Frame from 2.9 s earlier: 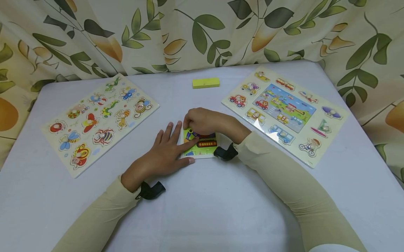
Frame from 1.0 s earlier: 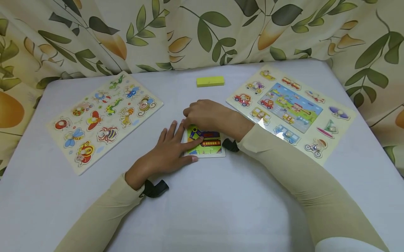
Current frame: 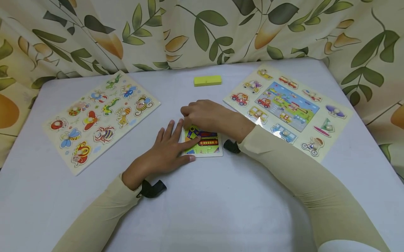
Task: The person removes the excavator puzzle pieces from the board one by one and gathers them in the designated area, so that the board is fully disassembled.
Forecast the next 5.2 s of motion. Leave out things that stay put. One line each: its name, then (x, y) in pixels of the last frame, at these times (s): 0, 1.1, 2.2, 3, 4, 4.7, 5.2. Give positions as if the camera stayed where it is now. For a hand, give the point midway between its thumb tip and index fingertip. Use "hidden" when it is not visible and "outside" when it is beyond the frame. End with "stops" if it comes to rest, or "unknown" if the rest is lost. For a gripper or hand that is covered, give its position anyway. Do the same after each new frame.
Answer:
green excavator arm puzzle piece: (191, 131) (191, 131) (191, 129) (192, 129) (211, 122) (221, 128) (223, 130)
right hand: (196, 128) (192, 126) (193, 125) (198, 129) (216, 117) (225, 122) (227, 126)

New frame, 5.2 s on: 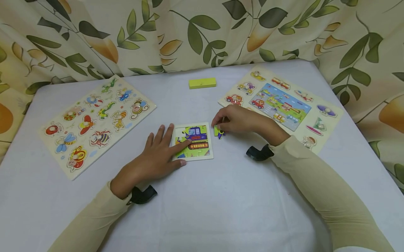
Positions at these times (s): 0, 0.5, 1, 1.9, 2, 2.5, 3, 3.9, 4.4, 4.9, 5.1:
right hand: (223, 127) (223, 128) (222, 128) (211, 120) (208, 120) (198, 128) (192, 130) (191, 131) (192, 130) stops

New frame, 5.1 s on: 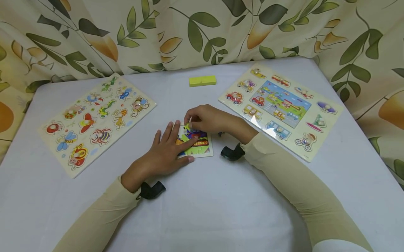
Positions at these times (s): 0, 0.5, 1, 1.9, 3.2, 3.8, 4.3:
blue excavator cab puzzle piece: (191, 128) (191, 127) (195, 127) (217, 126) (233, 128) stops
right hand: (195, 126) (197, 124) (201, 123) (222, 122) (238, 124) (237, 122) (234, 119)

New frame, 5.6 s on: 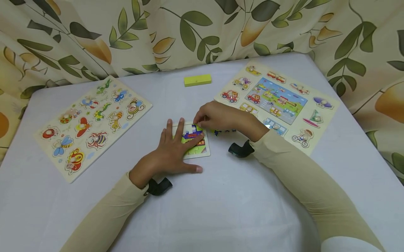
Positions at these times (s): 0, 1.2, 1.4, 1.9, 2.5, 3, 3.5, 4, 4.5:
green and purple corner puzzle piece: (198, 128) (196, 130) (196, 130) (196, 128) (198, 126) (202, 123) (212, 121) (226, 122) (239, 125)
right hand: (204, 125) (200, 131) (201, 131) (200, 127) (202, 124) (206, 118) (217, 117) (229, 118) (244, 120)

